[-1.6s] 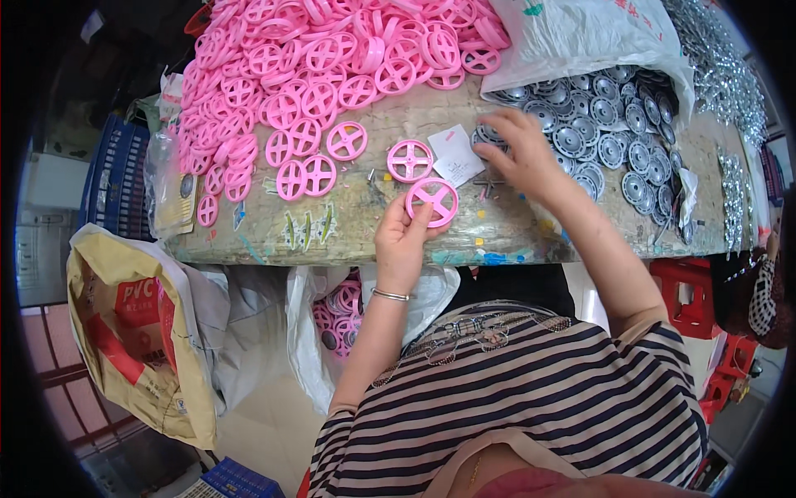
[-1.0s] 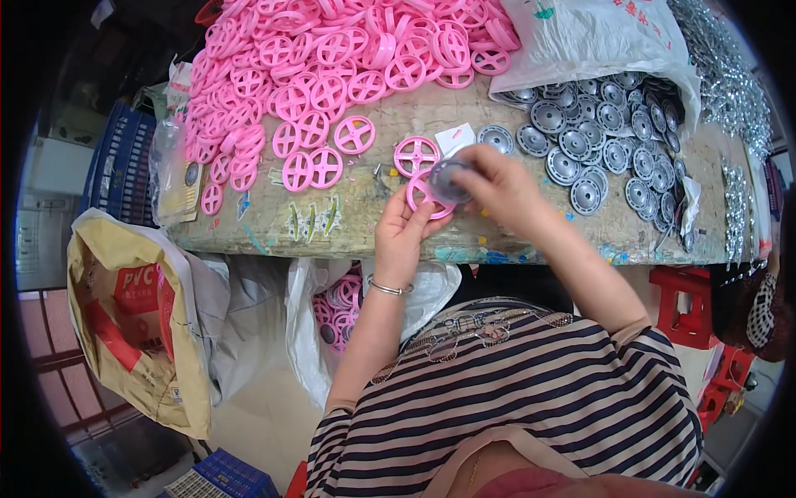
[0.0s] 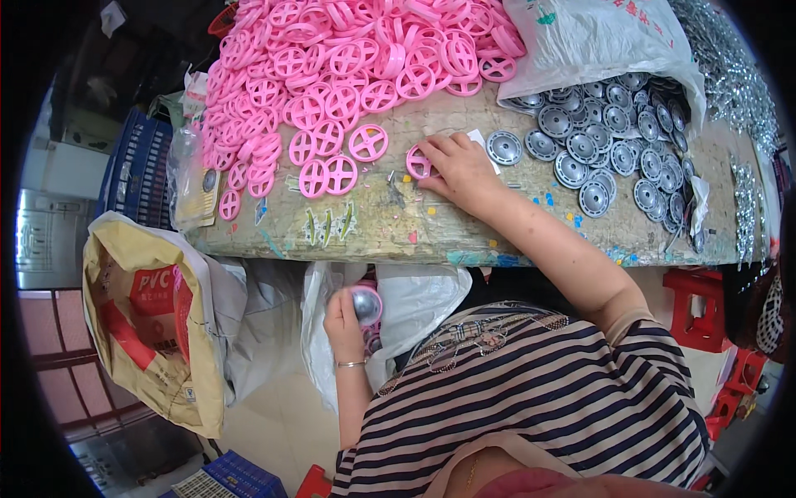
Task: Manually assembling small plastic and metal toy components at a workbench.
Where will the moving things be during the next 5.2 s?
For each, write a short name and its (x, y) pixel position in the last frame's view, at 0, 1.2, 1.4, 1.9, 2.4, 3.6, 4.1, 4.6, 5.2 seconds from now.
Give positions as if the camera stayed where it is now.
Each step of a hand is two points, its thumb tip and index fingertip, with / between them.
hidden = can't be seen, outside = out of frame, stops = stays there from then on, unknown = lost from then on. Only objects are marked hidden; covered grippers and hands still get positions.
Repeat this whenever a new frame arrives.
pink plastic wheel: (424, 162) (443, 196) (446, 199) (401, 248) hidden hidden hidden hidden hidden
grey hubcap disc: (504, 148) (447, 196) (446, 201) (399, 249) hidden hidden hidden hidden hidden
pink plastic wheel: (368, 142) (368, 142) (368, 142) (368, 142) (381, 157) (447, 210) (412, 258) hidden hidden
grey hubcap disc: (542, 144) (542, 144) (542, 144) (542, 144) (542, 144) (447, 212) (411, 259) hidden hidden
left hand: (346, 294)/(352, 291) (438, 204)/(436, 181) (440, 208)/(440, 183) (413, 259)/(387, 233) (352, 284)/(338, 267) (438, 221)/(438, 195) (391, 252)/(394, 237) (350, 296)/(344, 284) (431, 203)/(440, 184)
right hand: (426, 182)/(422, 144) (461, 185)/(453, 164) (455, 192)/(451, 176) (417, 200)/(421, 195) (392, 162)/(393, 152) (456, 203)/(456, 182) (448, 186)/(451, 175) (449, 68)/(460, 34) (495, 146)/(501, 116)

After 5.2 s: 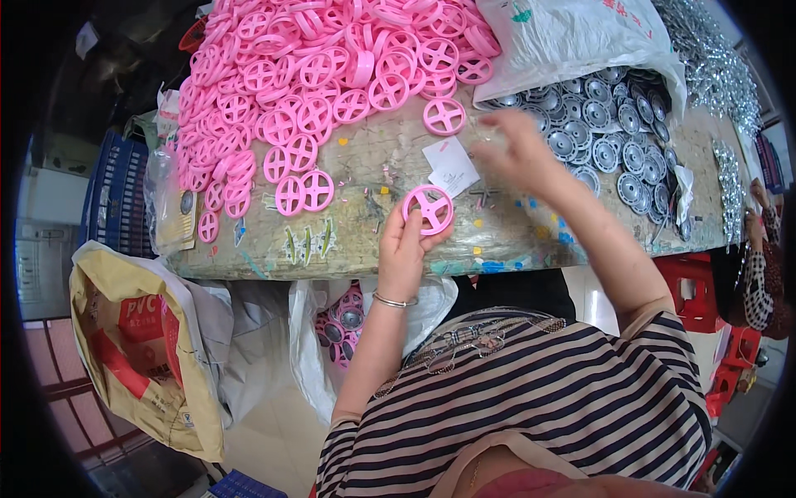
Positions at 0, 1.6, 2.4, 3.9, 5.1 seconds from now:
pink plastic wheel: (428, 209) (375, 277) hidden hidden hidden
pink plastic wheel: (444, 116) (444, 117) (439, 211) (399, 258) hidden
grey hubcap disc: hidden hidden (480, 134) (399, 260) hidden
left hand: (414, 212)/(422, 192) (358, 274)/(362, 260) (423, 206)/(427, 186) (408, 270)/(383, 240) (474, 231)/(475, 210)
right hand: (477, 149)/(483, 119) (439, 146)/(442, 135) (460, 196)/(454, 175) (481, 214)/(483, 186) (634, 55)/(641, 47)

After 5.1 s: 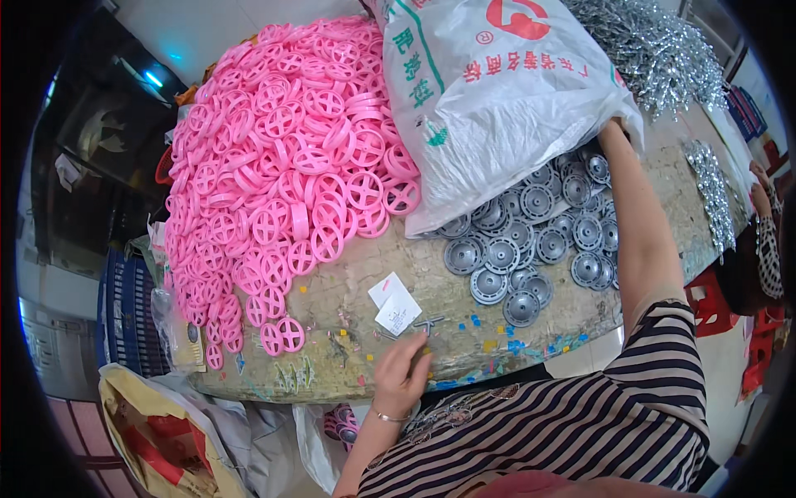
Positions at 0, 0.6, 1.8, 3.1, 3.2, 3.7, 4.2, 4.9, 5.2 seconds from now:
white paper slips: (394, 304) (394, 304) (394, 304) (365, 290) (364, 282) (545, 297) hidden hidden hidden
pink plastic wheel: hidden hidden (340, 262) (340, 262) (340, 262) (340, 262) (340, 262) (358, 336) (355, 327)
left hand: (424, 354)/(420, 338) (456, 239)/(426, 203) (440, 344)/(402, 290) (339, 343)/(334, 330) (342, 340)/(336, 326) (348, 339)/(342, 326) (342, 340)/(334, 326) (344, 345)/(342, 329) (337, 341)/(340, 324)
right hand: (575, 91)/(582, 76) (517, 123)/(521, 101) (523, 327)/(546, 263) (369, 308)/(364, 290) (371, 301)/(370, 286) (548, 258)/(549, 254) (367, 293)/(363, 282) (351, 298)/(352, 287) (363, 248)/(365, 232)

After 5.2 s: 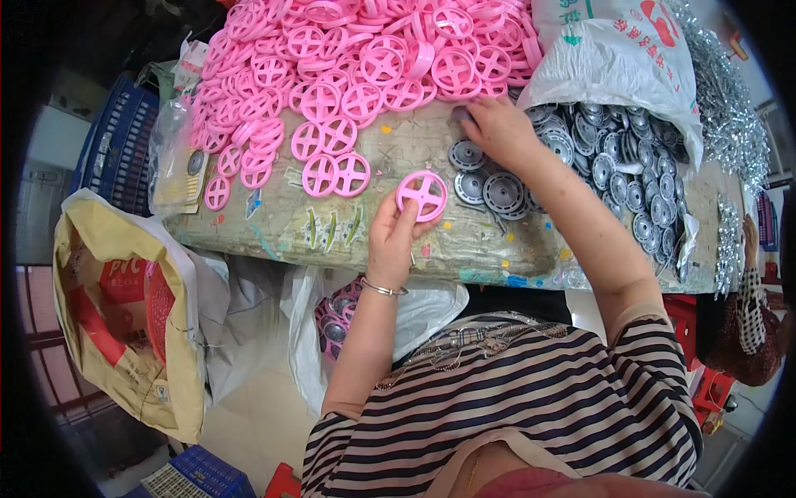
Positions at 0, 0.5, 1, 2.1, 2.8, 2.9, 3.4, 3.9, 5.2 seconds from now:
pink plastic wheel: (422, 195) (422, 198) (432, 198) (349, 320) hidden hidden hidden hidden hidden
grey hubcap disc: hidden (430, 185) (435, 202) (347, 319) hidden hidden hidden hidden hidden
grey hubcap disc: (465, 116) (428, 127) (428, 127) (428, 127) (428, 127) (428, 127) (427, 147) (424, 194) hidden
left hand: (412, 199)/(417, 183) (401, 193)/(419, 184) (421, 206)/(424, 185) (327, 309)/(330, 305) (406, 202)/(398, 178) (404, 196)/(402, 178) (402, 196)/(405, 176) (411, 198)/(412, 174) (418, 201)/(422, 193)
right hand: (467, 118)/(472, 104) (459, 208)/(436, 183) (452, 203)/(447, 172) (449, 111)/(453, 89) (416, 177)/(416, 169) (417, 161)/(419, 152) (430, 145)/(425, 135) (425, 196)/(423, 182) (449, 183)/(450, 169)

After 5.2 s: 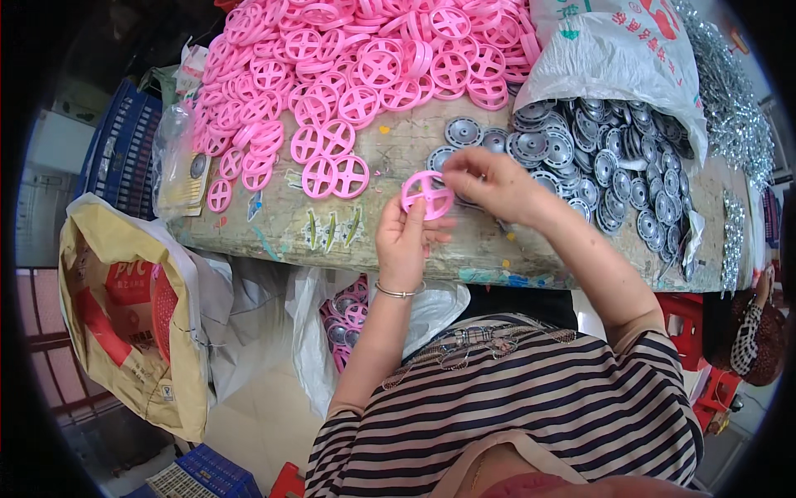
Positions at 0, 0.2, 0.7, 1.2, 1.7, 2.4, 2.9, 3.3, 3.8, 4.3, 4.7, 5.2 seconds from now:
pink plastic wheel: (427, 195) (431, 200) (426, 196) (433, 203) (347, 308) hidden hidden hidden hidden hidden hidden hidden
grey hubcap disc: (463, 131) (463, 131) (449, 158) (433, 207) (346, 311) hidden hidden hidden hidden hidden hidden hidden
pink plastic wheel: (350, 177) (350, 177) (350, 177) (350, 177) (348, 175) (407, 204) (411, 207) (412, 206) (418, 210) (387, 250) hidden hidden
grey hubcap disc: (444, 162) (444, 162) (444, 162) (444, 162) (444, 162) (447, 163) (426, 197) (427, 218) (417, 214) (385, 254) hidden hidden
pink plastic wheel: (318, 177) (318, 177) (318, 177) (318, 177) (318, 177) (318, 177) (318, 177) (318, 177) (318, 177) (318, 177) (329, 185) (412, 210)
left hand: (419, 202)/(423, 194) (430, 208)/(430, 195) (433, 211)/(413, 179) (428, 209)/(420, 182) (328, 296)/(329, 282) (390, 209)/(394, 189) (401, 211)/(401, 189) (407, 216)/(402, 189) (418, 223)/(409, 191) (365, 248)/(367, 227) (321, 307)/(323, 298) (394, 211)/(407, 196)
right hand: (450, 183)/(450, 169) (457, 150)/(457, 117) (453, 155)/(446, 145) (442, 201)/(442, 186) (363, 196)/(361, 176) (448, 179)/(443, 155) (440, 198)/(431, 163) (430, 211)/(425, 182) (421, 212)/(423, 195) (405, 222)/(404, 221) (339, 198)/(337, 181) (443, 208)/(439, 192)

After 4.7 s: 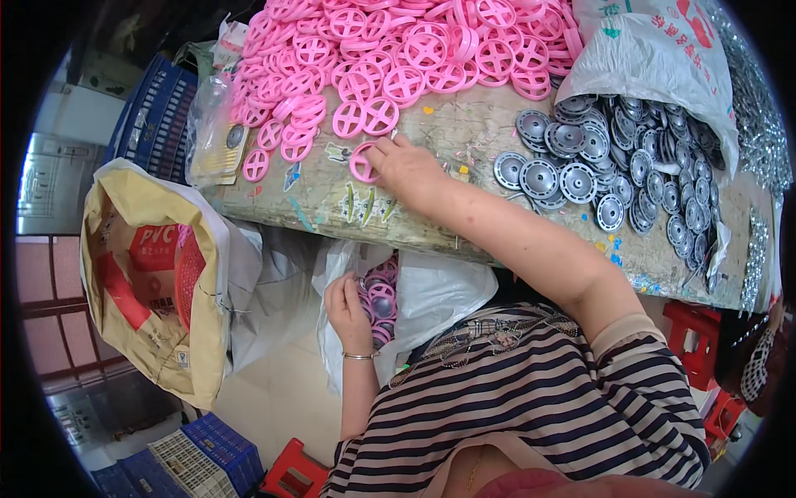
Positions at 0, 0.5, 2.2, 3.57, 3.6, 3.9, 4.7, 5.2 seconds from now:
pink plastic wheel: (367, 162) (449, 190) (481, 194) hidden hidden hidden hidden hidden
grey hubcap disc: (511, 169) hidden (480, 194) hidden hidden hidden hidden hidden
pink plastic wheel: hidden hidden hidden hidden hidden (442, 50) (455, 178) (464, 180)
grey hubcap disc: hidden hidden hidden hidden hidden hidden (519, 141) (506, 160)
left hand: (349, 282)/(352, 275) (431, 191)/(444, 178) (476, 200)/(473, 170) (525, 210)/(523, 194) (522, 209)/(520, 192) (455, 184)/(454, 167) (440, 177)/(454, 168) (449, 181)/(460, 169)
right hand: (376, 175)/(375, 159) (479, 192)/(476, 175) (489, 181)/(484, 156) (435, 105)/(432, 88) (434, 104)/(434, 87) (459, 73)/(464, 65) (520, 181)/(524, 141) (506, 167)/(502, 143)

